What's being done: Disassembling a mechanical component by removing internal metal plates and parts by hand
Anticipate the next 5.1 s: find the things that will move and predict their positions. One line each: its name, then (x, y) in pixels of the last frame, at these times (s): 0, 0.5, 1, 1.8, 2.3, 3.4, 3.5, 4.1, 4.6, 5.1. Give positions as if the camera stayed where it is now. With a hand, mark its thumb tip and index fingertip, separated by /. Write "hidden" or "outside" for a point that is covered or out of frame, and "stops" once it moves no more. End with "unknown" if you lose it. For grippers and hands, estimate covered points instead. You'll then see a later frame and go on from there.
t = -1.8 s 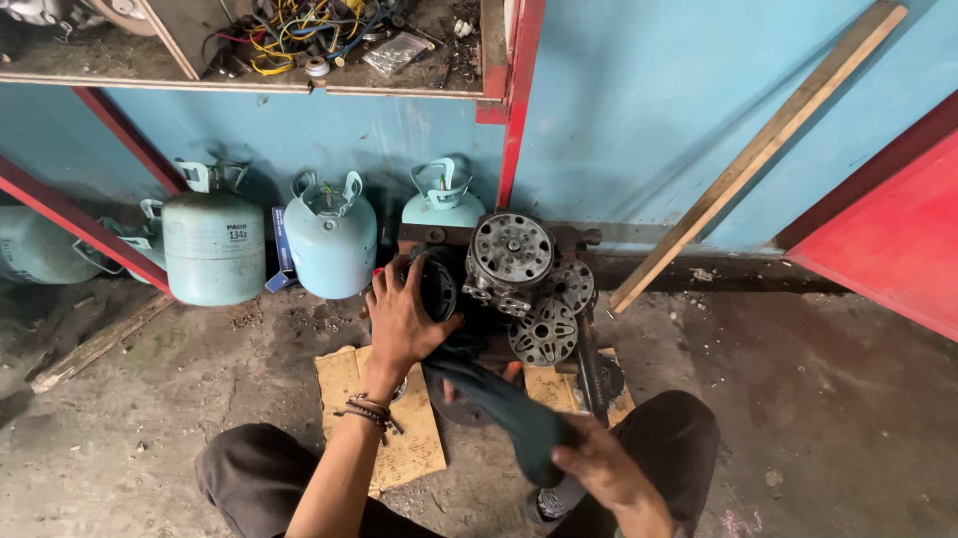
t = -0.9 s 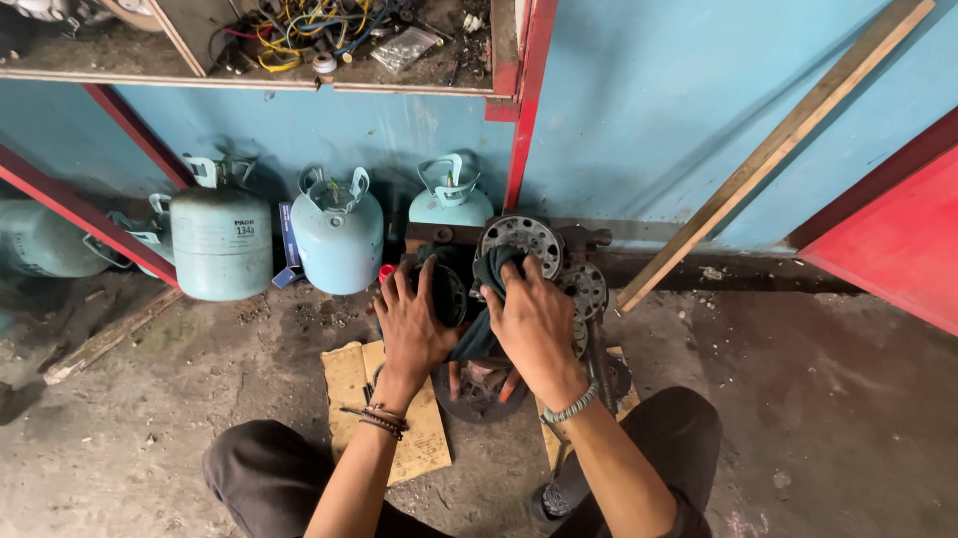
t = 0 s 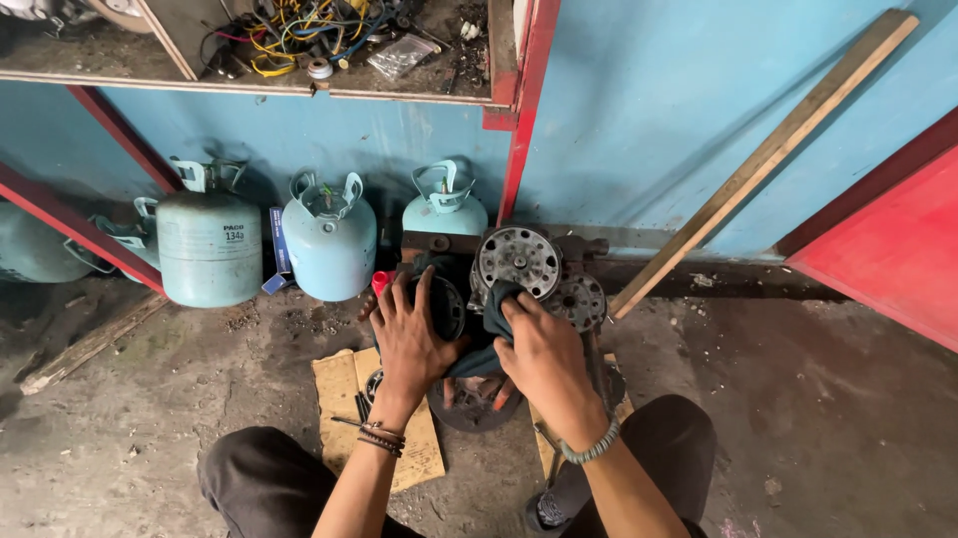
dark green cloth rag: (485, 341) (508, 347) (493, 348) (492, 338) (491, 338) (489, 343) stops
thin black perforated gasket plate: (436, 303) (435, 306) (422, 318) stops
left hand: (466, 339)/(430, 268) (477, 343)/(426, 265) (532, 285)/(525, 232) (527, 267)/(526, 249) (528, 268)/(522, 249) (511, 279)/(515, 246) (513, 281)/(514, 248) (531, 274)/(507, 251) (532, 271)/(511, 245) (527, 270)/(516, 245)
right hand: (499, 343)/(501, 310) (532, 357)/(541, 354) (532, 357)/(544, 342) (524, 336)/(543, 304) (516, 339)/(532, 309) (517, 346)/(526, 310) stops

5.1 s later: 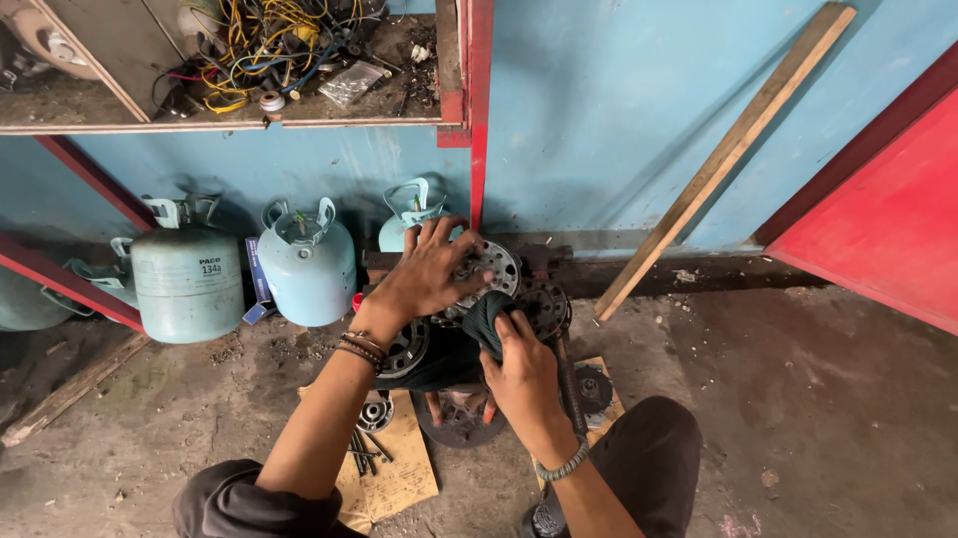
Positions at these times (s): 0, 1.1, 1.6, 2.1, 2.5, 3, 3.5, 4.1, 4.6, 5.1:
dark green cloth rag: (452, 354) (409, 376) (412, 371) (412, 369) (411, 372) (411, 370) (409, 365) (428, 379) stops
left hand: (488, 278)/(477, 254) (467, 404)/(459, 361) (480, 380)/(468, 372) (479, 382)/(467, 372) (482, 383)/(469, 375) (482, 383)/(470, 373) (480, 385)/(472, 368) (462, 290)/(460, 273) (461, 295)/(461, 281) (469, 281)/(460, 279)
right hand: (483, 354)/(490, 321) (473, 398)/(466, 356) (472, 283)/(488, 249) (470, 279)/(478, 256) (470, 279)/(483, 252) (473, 282)/(474, 261) (478, 287)/(481, 266) (475, 287)/(479, 266) (470, 287)/(480, 266) (499, 273)/(491, 258)

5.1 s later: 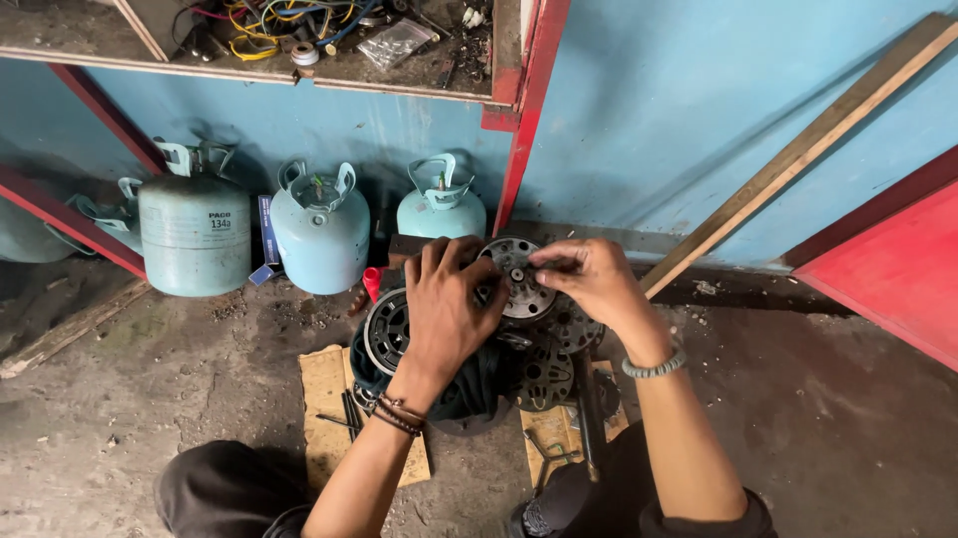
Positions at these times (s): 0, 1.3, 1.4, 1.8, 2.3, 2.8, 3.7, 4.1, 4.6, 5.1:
thin black perforated gasket plate: (401, 330) (401, 330) (401, 330) (401, 330) (401, 330) (401, 330) (423, 347) (437, 353) (563, 334) (522, 280)
left hand: (506, 283)/(496, 280) (509, 292)/(496, 280) (510, 292)/(496, 276) (513, 292)/(513, 262) (511, 295)/(512, 261) (519, 287)/(511, 254) (523, 288)/(515, 256) (523, 287)/(517, 256) (522, 288)/(517, 249) (506, 286)/(486, 220)
right hand: (539, 278)/(531, 260) (531, 283)/(525, 266) (534, 284)/(528, 265) (537, 284)/(530, 270) (566, 271)/(564, 251) (490, 387)/(481, 371) (439, 382)/(440, 360) (466, 395)/(468, 382) (555, 379)/(569, 359) (546, 329)/(553, 311)

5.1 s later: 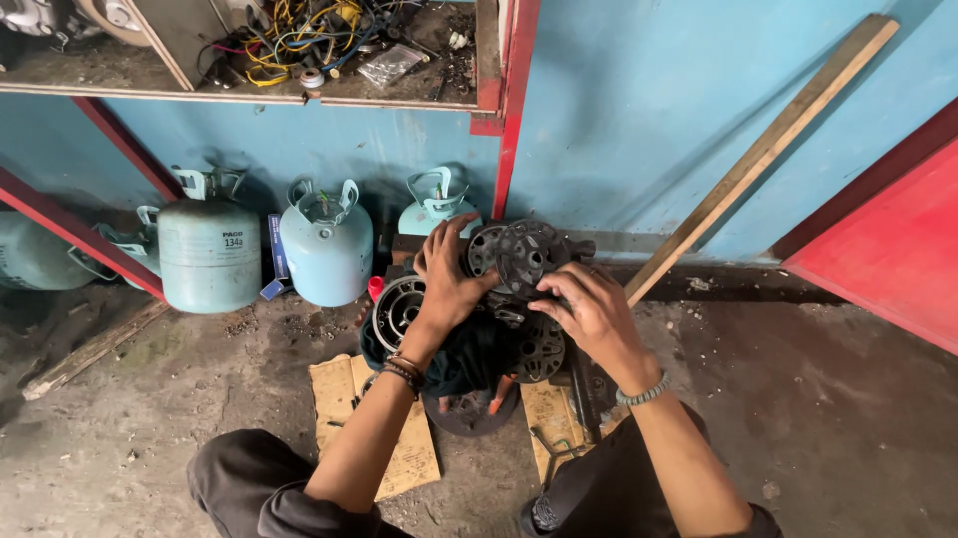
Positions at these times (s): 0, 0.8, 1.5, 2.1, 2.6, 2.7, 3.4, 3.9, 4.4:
thin black perforated gasket plate: (510, 263) (508, 276) (503, 248) (507, 246) (507, 251) (507, 251) (513, 232) (506, 254) (499, 260)
left hand: (498, 273)/(477, 215) (472, 268)/(487, 283) (466, 271)/(469, 267) (458, 259)/(465, 250) (458, 257)/(467, 253) (458, 251)/(469, 253) (462, 241)/(469, 247) (450, 248)/(456, 242) (461, 250)/(468, 239)
right hand: (533, 304)/(538, 287) (514, 322)/(520, 308) (540, 264)/(534, 261) (543, 256)/(541, 257) (550, 259)/(545, 257) (551, 258)/(547, 255) (553, 231)/(550, 211) (545, 243)/(543, 225) (534, 249)/(528, 227)

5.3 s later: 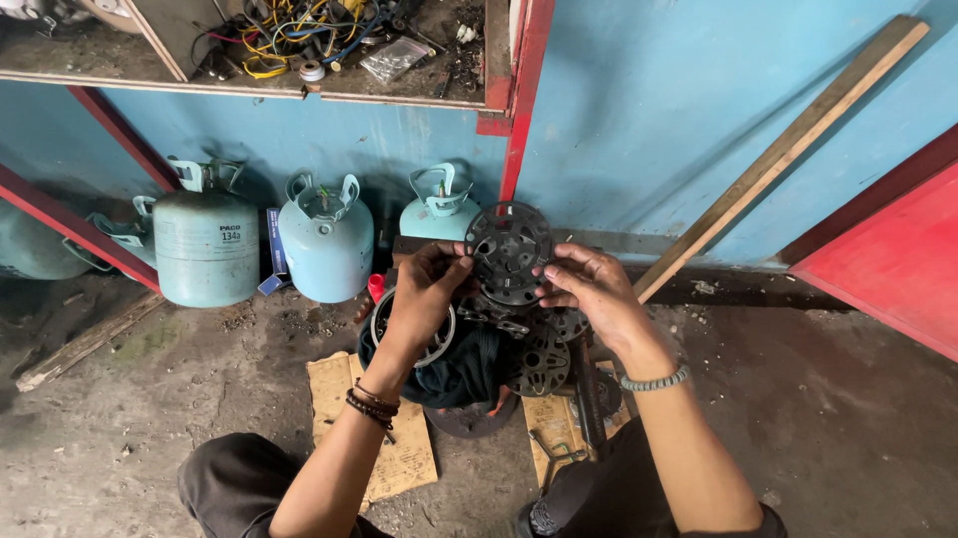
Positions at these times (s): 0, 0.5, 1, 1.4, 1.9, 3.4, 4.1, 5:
thin black perforated gasket plate: (509, 251) (507, 248) (518, 246) (514, 263) (511, 266) stops
right hand: (552, 267)/(545, 255) (551, 276)/(540, 262) (564, 262)/(560, 241) (561, 272)/(556, 248) (561, 273)/(555, 247) (560, 278)/(552, 252) (563, 281)/(549, 256) (555, 279)/(550, 273)

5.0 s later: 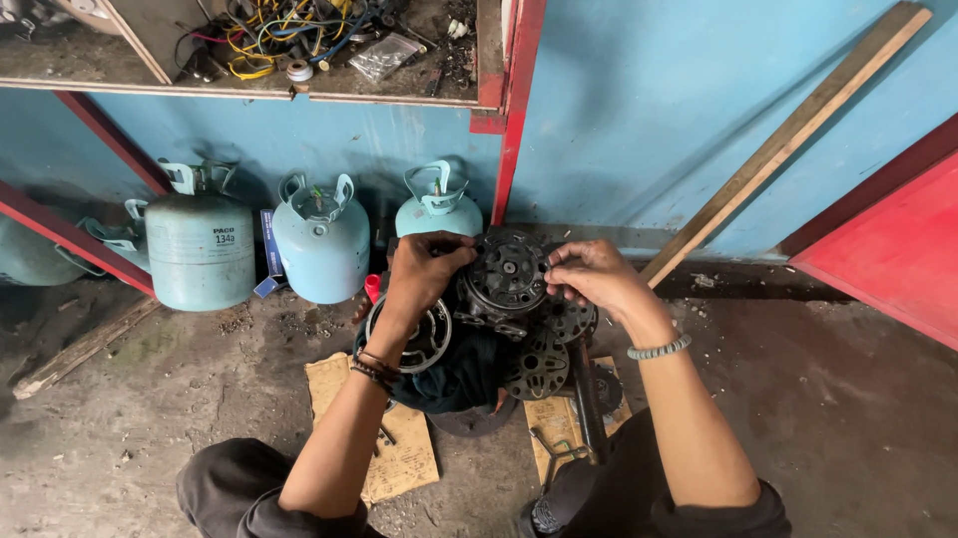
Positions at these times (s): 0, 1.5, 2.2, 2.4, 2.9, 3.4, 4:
left hand: (473, 253)/(471, 243) (467, 258)/(467, 245) (466, 263)/(469, 248) (469, 261)/(472, 247) (468, 262)/(472, 249) (399, 341)/(408, 282) (427, 387)/(388, 279)
right hand: (552, 276)/(547, 269) (547, 279)/(546, 267) (548, 282)/(546, 260) (547, 283)/(546, 261) (547, 293)/(544, 264) (577, 319)/(582, 281) (570, 358)/(576, 318)

